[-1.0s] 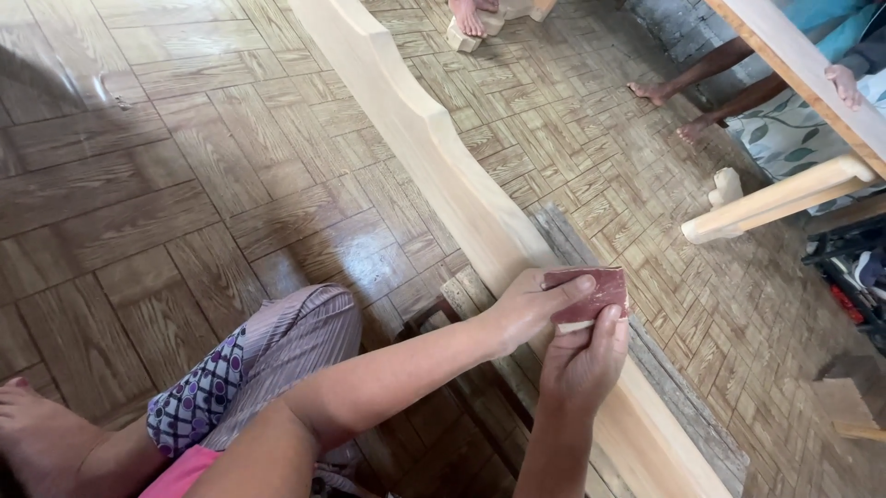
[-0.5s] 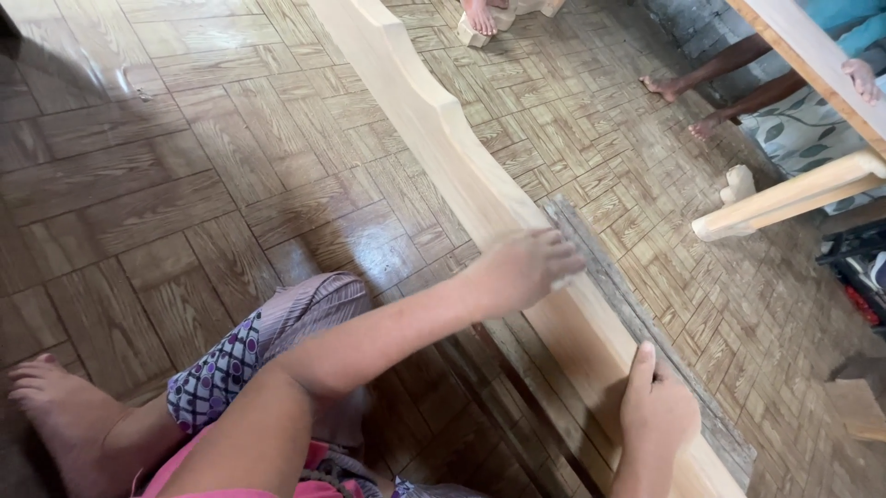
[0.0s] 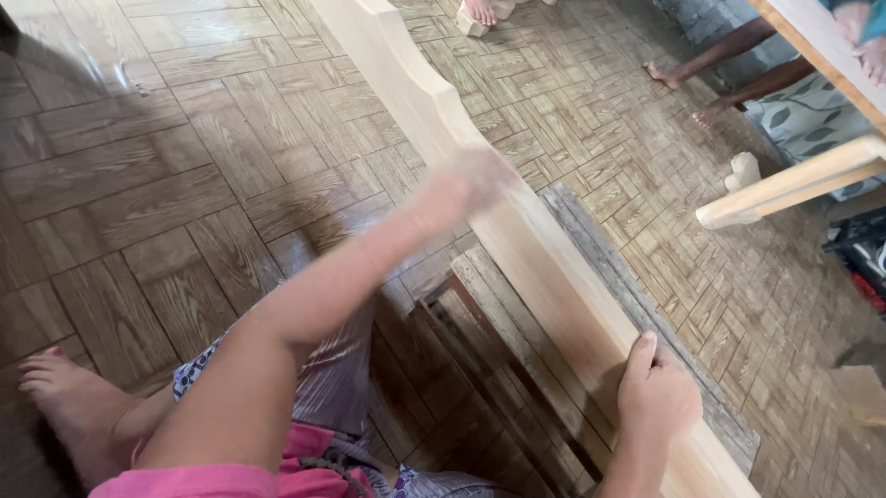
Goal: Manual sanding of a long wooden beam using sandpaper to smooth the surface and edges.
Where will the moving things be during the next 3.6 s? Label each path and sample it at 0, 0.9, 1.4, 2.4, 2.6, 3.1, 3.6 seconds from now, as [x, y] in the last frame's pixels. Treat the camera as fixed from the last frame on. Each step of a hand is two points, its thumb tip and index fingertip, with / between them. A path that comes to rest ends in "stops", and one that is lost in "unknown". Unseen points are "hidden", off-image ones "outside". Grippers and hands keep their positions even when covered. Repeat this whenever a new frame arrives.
reddish-brown sandpaper piece: [496, 177] hidden hidden hidden [522, 202] [506, 100] [495, 138]
long pale wooden beam with curved edge: [533, 249] [521, 240] [532, 248] [549, 282] [554, 278] [537, 246] [540, 246]
left hand: [510, 187]/[515, 187] [484, 140]/[486, 125] [644, 345]/[617, 338] [528, 219]/[530, 204] [526, 210]/[529, 203] [501, 94]/[513, 91] [523, 137]/[479, 146]
right hand: [654, 337]/[634, 382] [655, 345]/[632, 381] [655, 355]/[643, 375] [647, 414]/[689, 457] [686, 423]/[696, 448] [739, 472]/[725, 495] [739, 475]/[726, 497]

